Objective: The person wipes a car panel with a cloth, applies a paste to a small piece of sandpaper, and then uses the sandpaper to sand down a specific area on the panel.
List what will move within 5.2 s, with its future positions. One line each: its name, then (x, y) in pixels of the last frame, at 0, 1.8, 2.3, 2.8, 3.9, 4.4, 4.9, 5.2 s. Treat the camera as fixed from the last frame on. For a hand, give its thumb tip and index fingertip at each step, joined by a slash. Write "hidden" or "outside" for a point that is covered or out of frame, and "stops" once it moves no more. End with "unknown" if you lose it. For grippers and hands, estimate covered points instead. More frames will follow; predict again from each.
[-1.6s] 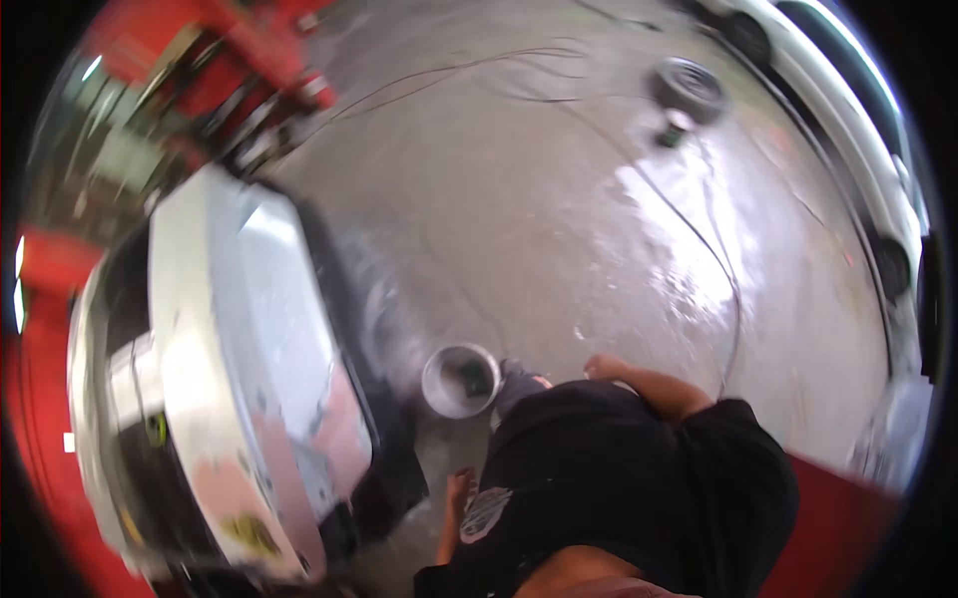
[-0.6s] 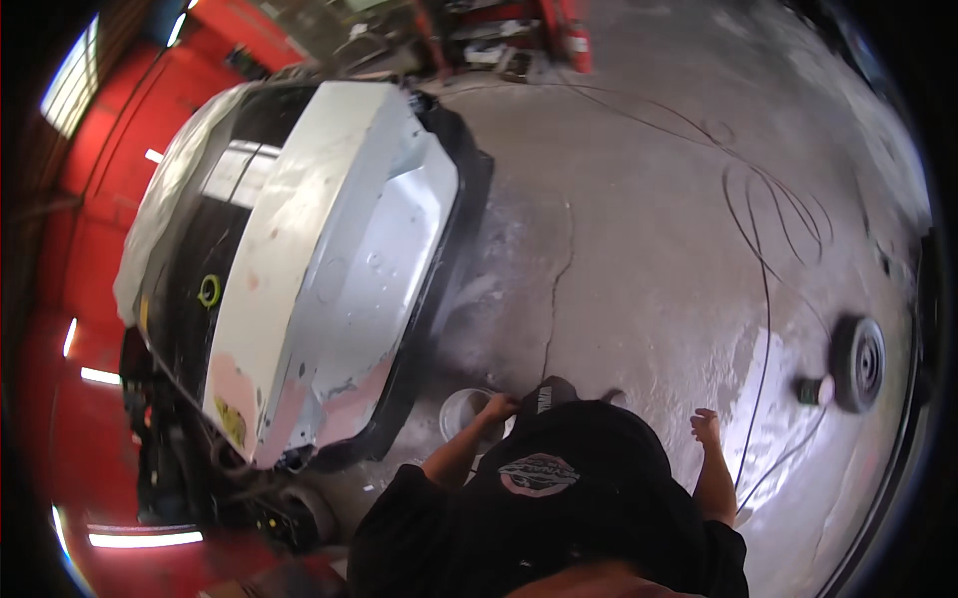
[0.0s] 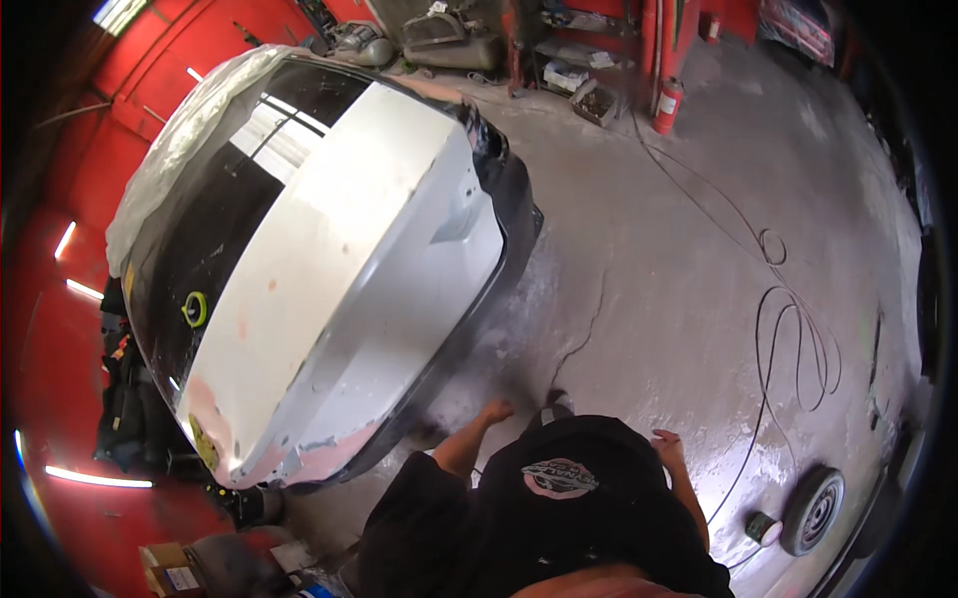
white cloth: (439, 7) (439, 7) (439, 7) (439, 7) outside outside outside outside
left hand: (524, 410)/(522, 408) outside unknown
right hand: (660, 443)/(662, 433) outside unknown

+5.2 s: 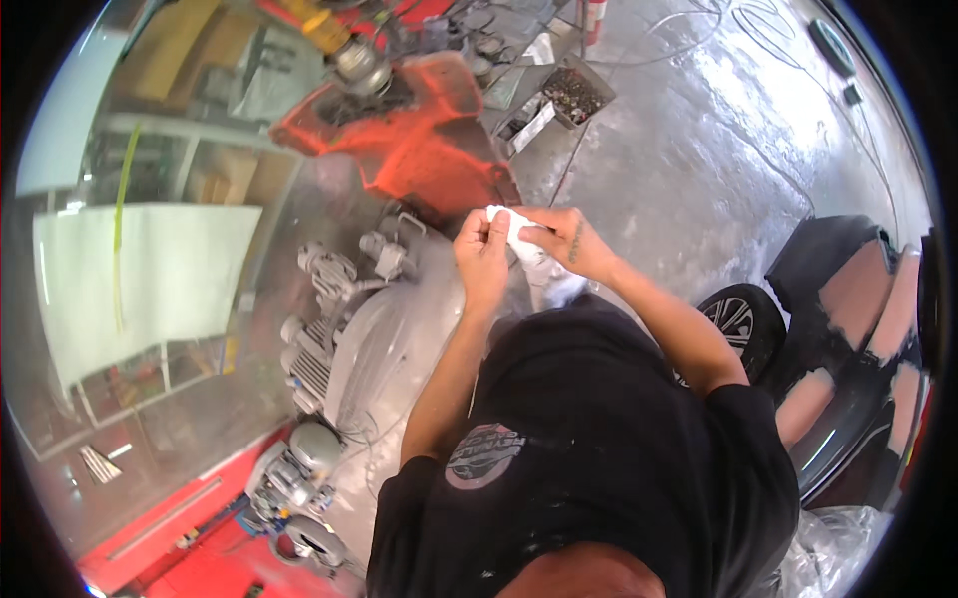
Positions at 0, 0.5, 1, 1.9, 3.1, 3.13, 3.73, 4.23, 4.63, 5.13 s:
white cloth: (527, 248) (672, 128) (788, 99) (869, 107) (917, 277) (916, 284) (899, 362) (898, 368) (898, 388) (895, 384)
left hand: (505, 215)/(507, 230) (667, 88)/(667, 105) (776, 85)/(775, 89) unknown
right hand: (525, 235)/(515, 209) (682, 117)/(677, 109) (815, 91)/(814, 84) unknown

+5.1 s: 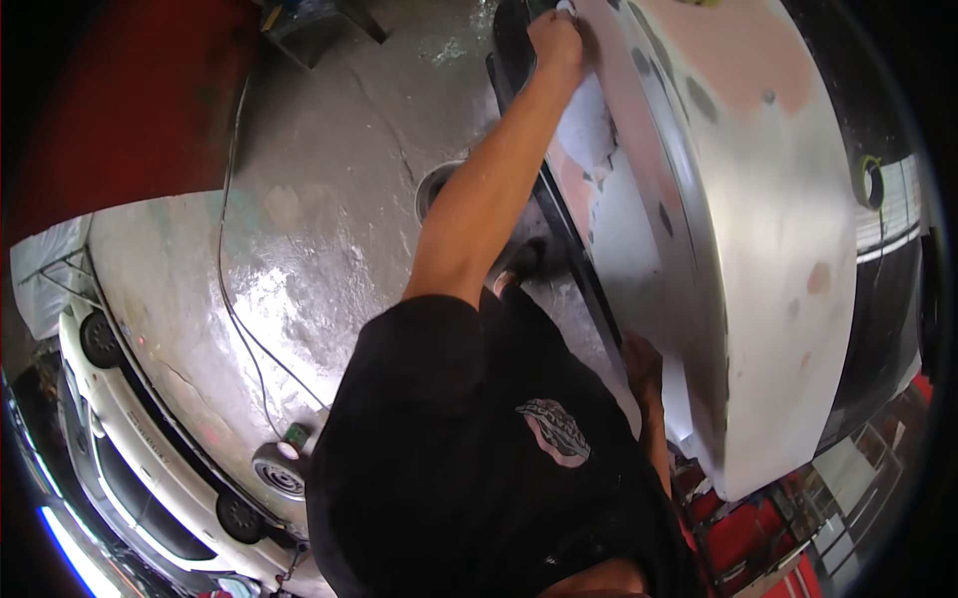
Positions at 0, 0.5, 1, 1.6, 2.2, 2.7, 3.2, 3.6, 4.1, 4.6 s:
white cloth: (585, 112) (608, 152) (526, 124) (549, 150) (533, 166) (554, 181) (591, 174) (580, 178) (580, 166) (551, 133)
left hand: (570, 23)/(582, 29) (600, 98)/(604, 93) (602, 138)/(608, 117) (573, 104)/(585, 94) (593, 138)/(588, 123) (596, 137)/(579, 136) (578, 118)/(560, 130) (563, 122)/(548, 135) (575, 116)/(557, 123) (561, 74)/(533, 72)

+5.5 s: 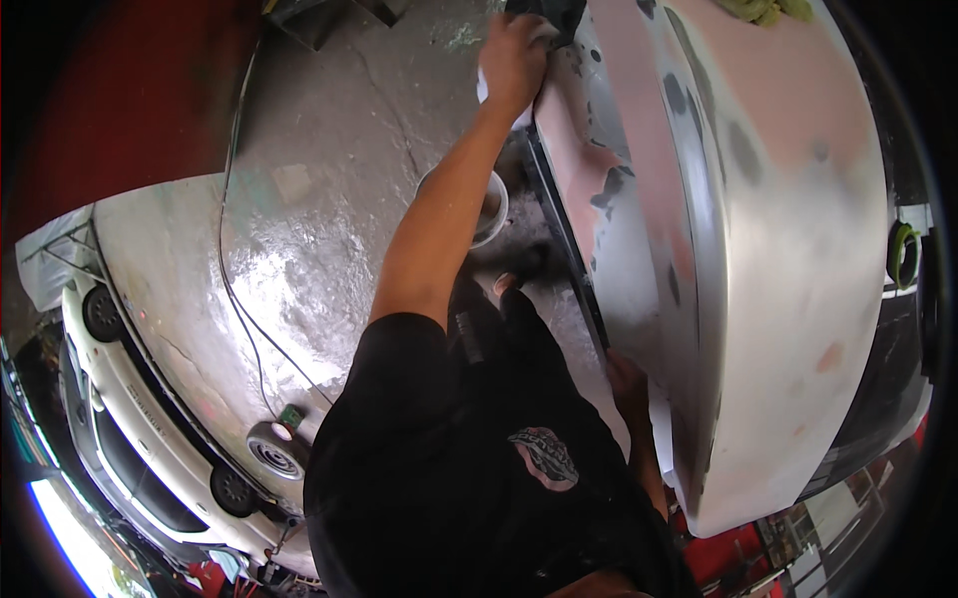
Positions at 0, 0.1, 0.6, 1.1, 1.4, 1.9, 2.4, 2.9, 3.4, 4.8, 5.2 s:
white cloth: (497, 90) (482, 64) (503, 94) (538, 141) (524, 141) (541, 171) (550, 186) (565, 186) (545, 196) (551, 212) (551, 213)
left hand: (545, 43)/(542, 29) (561, 52)/(568, 36) (519, 98)/(514, 84) (605, 151)/(614, 130) (592, 134)/(590, 108) (612, 158)/(617, 137) (612, 165)/(610, 138) (567, 142)/(561, 125) (608, 159)/(598, 146) (616, 163)/(613, 148) (605, 153)/(597, 141)

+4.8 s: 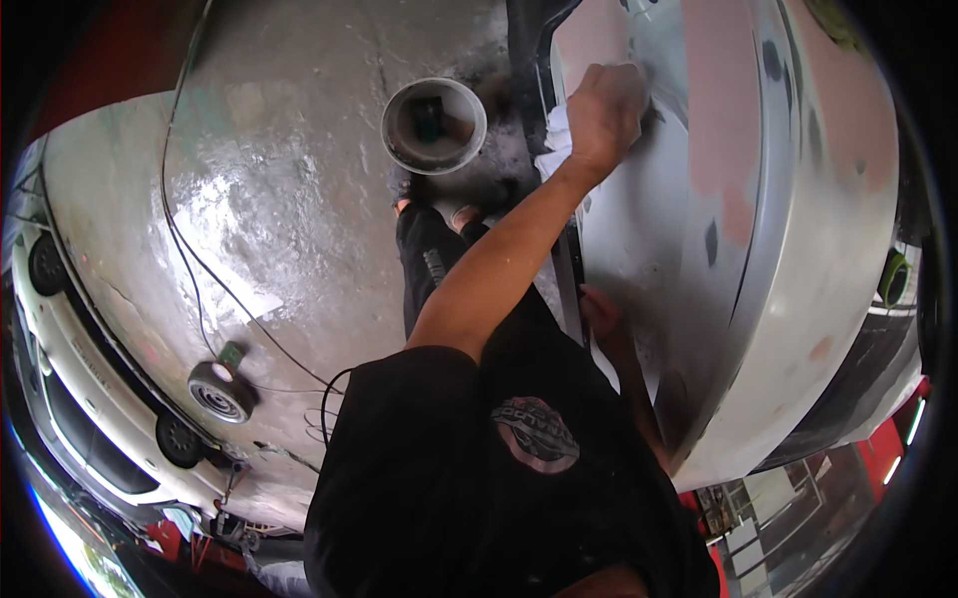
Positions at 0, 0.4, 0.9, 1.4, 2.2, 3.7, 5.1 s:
white cloth: (560, 139) (560, 141) (561, 135) (539, 98) (565, 122) (606, 193) (312, 135)
left hand: (643, 103)/(645, 86) (632, 90)/(628, 76) (624, 90)/(616, 77) (593, 63)/(591, 43) (629, 123)/(635, 105) (677, 194)/(674, 178) (291, 129)/(287, 103)
right hand: (586, 306)/(583, 293) (587, 305)/(585, 291) (586, 313)/(582, 301) (591, 308)/(589, 294) (585, 309)/(585, 296) (585, 311)/(583, 297) (338, 150)/(350, 105)

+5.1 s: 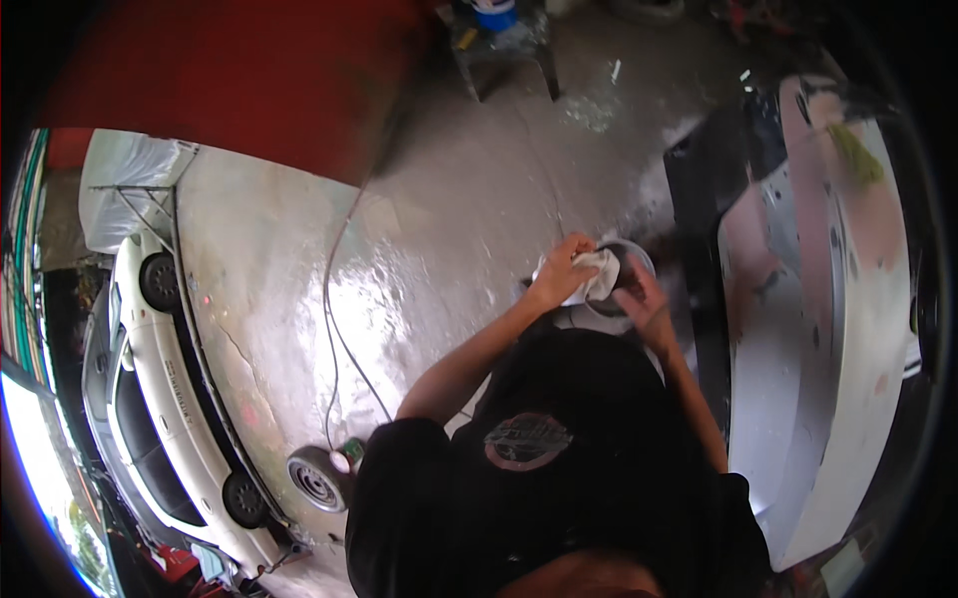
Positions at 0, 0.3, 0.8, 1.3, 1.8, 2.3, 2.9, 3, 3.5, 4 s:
white cloth: (593, 275) (538, 212) (500, 98) outside outside stops
round metal can lid with orange smear: (493, 3) (493, 3) (493, 3) (493, 3) (493, 3) (485, 3) outside (470, 6) (465, 38) (465, 38)
left hand: (597, 268)/(593, 248) (532, 209)/(531, 176) (486, 90)/(483, 80) outside outside (464, 0)/(463, 2) (458, 3)/(457, 4) (447, 10)/(447, 11) (437, 60)/(435, 61) (500, 52)/(500, 42)
right hand: (626, 291)/(633, 261) (561, 202)/(560, 202) (543, 92)/(541, 87) (561, 32)/(563, 32) (511, 41)/(516, 44) (496, 2)/(494, 9) outside/(485, 4) (479, 8)/(481, 11) (501, 54)/(503, 58) (519, 62)/(525, 65)

